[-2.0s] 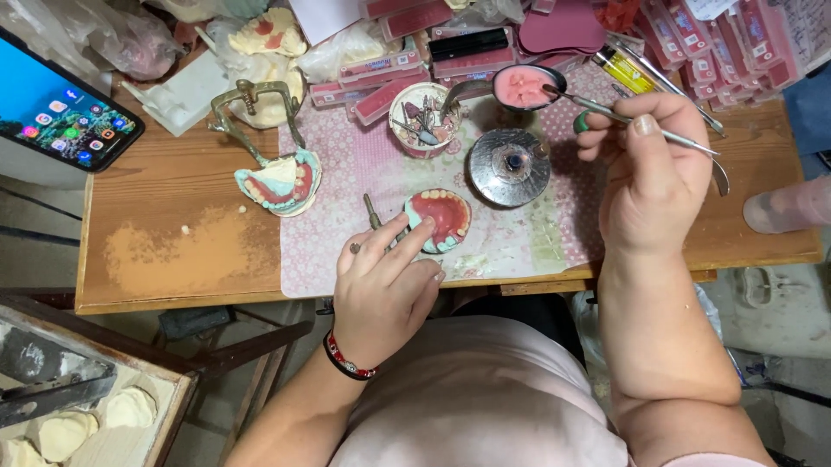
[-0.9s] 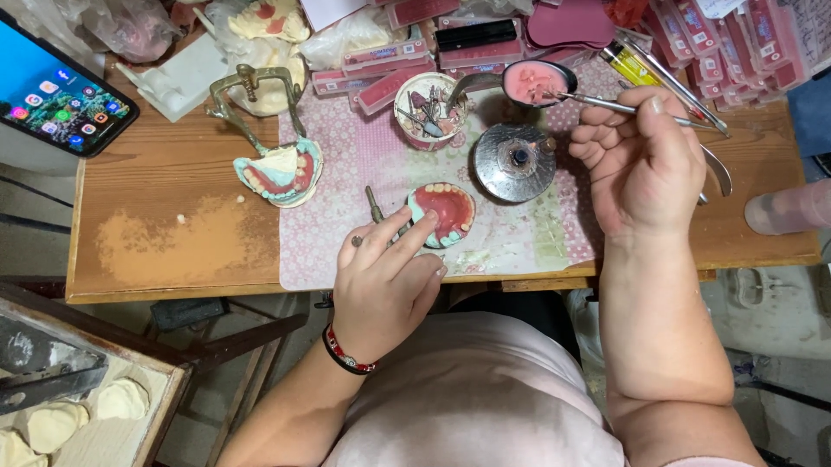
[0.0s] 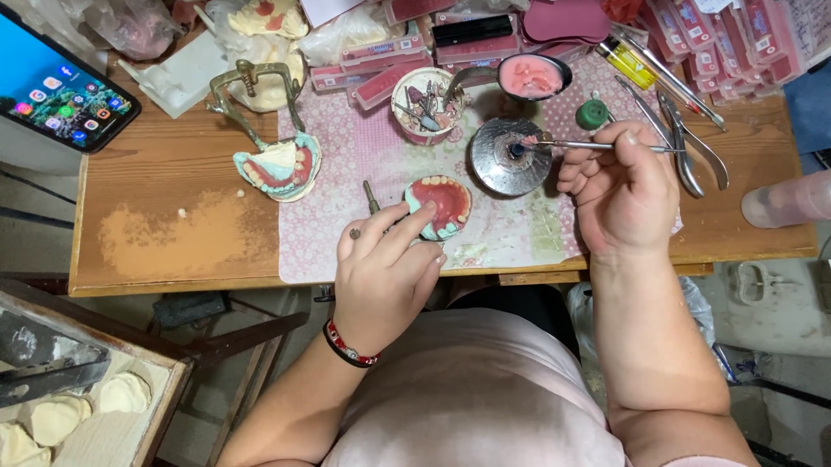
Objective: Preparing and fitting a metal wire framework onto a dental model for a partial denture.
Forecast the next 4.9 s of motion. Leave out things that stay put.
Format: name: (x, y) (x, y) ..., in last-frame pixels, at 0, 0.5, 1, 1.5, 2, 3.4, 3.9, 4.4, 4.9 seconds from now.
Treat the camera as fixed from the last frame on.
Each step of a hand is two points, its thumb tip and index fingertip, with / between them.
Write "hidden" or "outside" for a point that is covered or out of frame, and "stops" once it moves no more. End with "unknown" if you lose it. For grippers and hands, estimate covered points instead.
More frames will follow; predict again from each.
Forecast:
metal wax carving tool: (602, 147) (600, 172) (527, 256) (518, 263) (503, 274) (498, 263) (497, 270) (506, 273) (506, 281)
left hand: (435, 248)/(430, 260) (439, 241)/(437, 244) (436, 241)/(437, 244) (436, 243)/(437, 246) stops
right hand: (619, 138)/(604, 139) (622, 168)/(597, 165) (523, 259)/(507, 244) (518, 273)/(497, 255) (506, 289)/(484, 288) (506, 298)/(491, 268) (500, 299)/(485, 270) (513, 304)/(496, 276) (510, 306)/(491, 281)

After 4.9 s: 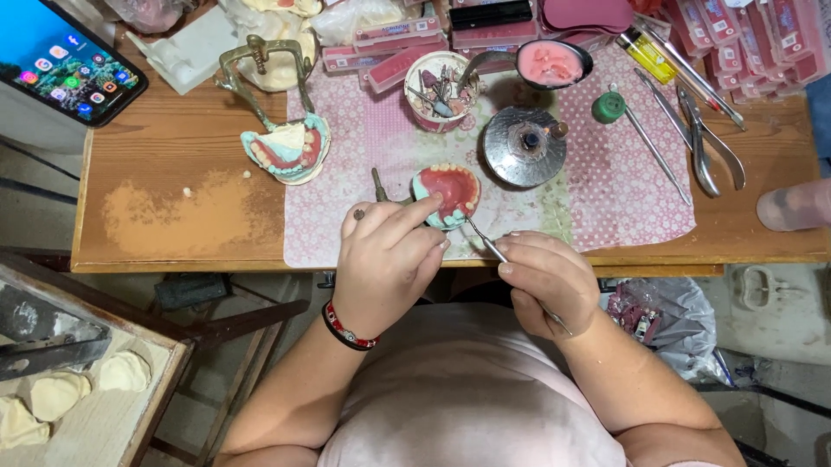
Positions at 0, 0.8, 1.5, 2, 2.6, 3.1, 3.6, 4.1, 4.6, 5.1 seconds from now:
metal wax carving tool: (512, 269) (506, 262) (513, 268) (517, 268) (570, 221) (611, 183) (602, 182) stops
left hand: (442, 233)/(439, 238) (441, 233)/(439, 238) (440, 233)/(438, 238) (439, 235)/(438, 239) (435, 249)/(427, 259) (435, 260)/(435, 264) (438, 239)/(441, 251) (439, 230)/(437, 258) (443, 236)/(433, 244) (443, 239)/(433, 227)
right hand: (513, 296)/(495, 270) (504, 289)/(491, 263) (515, 293)/(498, 269) (520, 291)/(503, 269) (610, 202)/(618, 185) (602, 185)/(609, 171) (495, 228)/(491, 223) (467, 233)/(445, 227) (462, 238)/(450, 224) (460, 240)/(449, 226)

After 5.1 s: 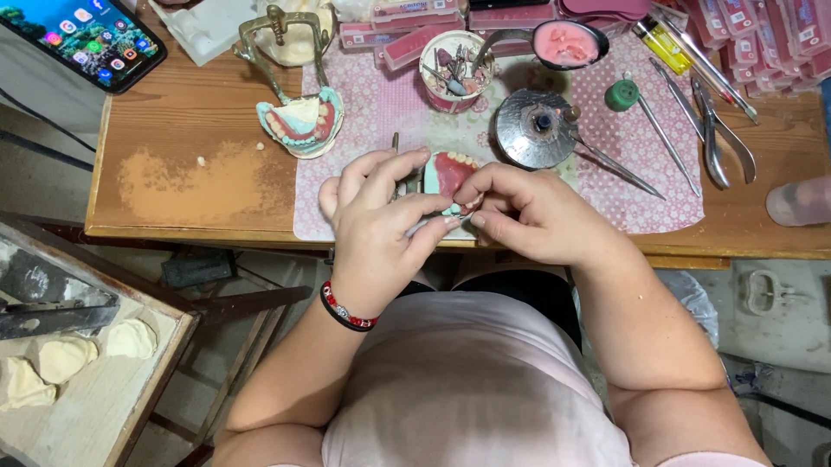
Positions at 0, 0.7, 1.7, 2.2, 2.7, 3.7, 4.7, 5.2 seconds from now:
right hand: (474, 219)/(464, 206) (477, 217)/(462, 203) (473, 207)/(462, 199) (471, 206)/(462, 201) (475, 213)/(460, 205) (477, 208)/(470, 182) stops

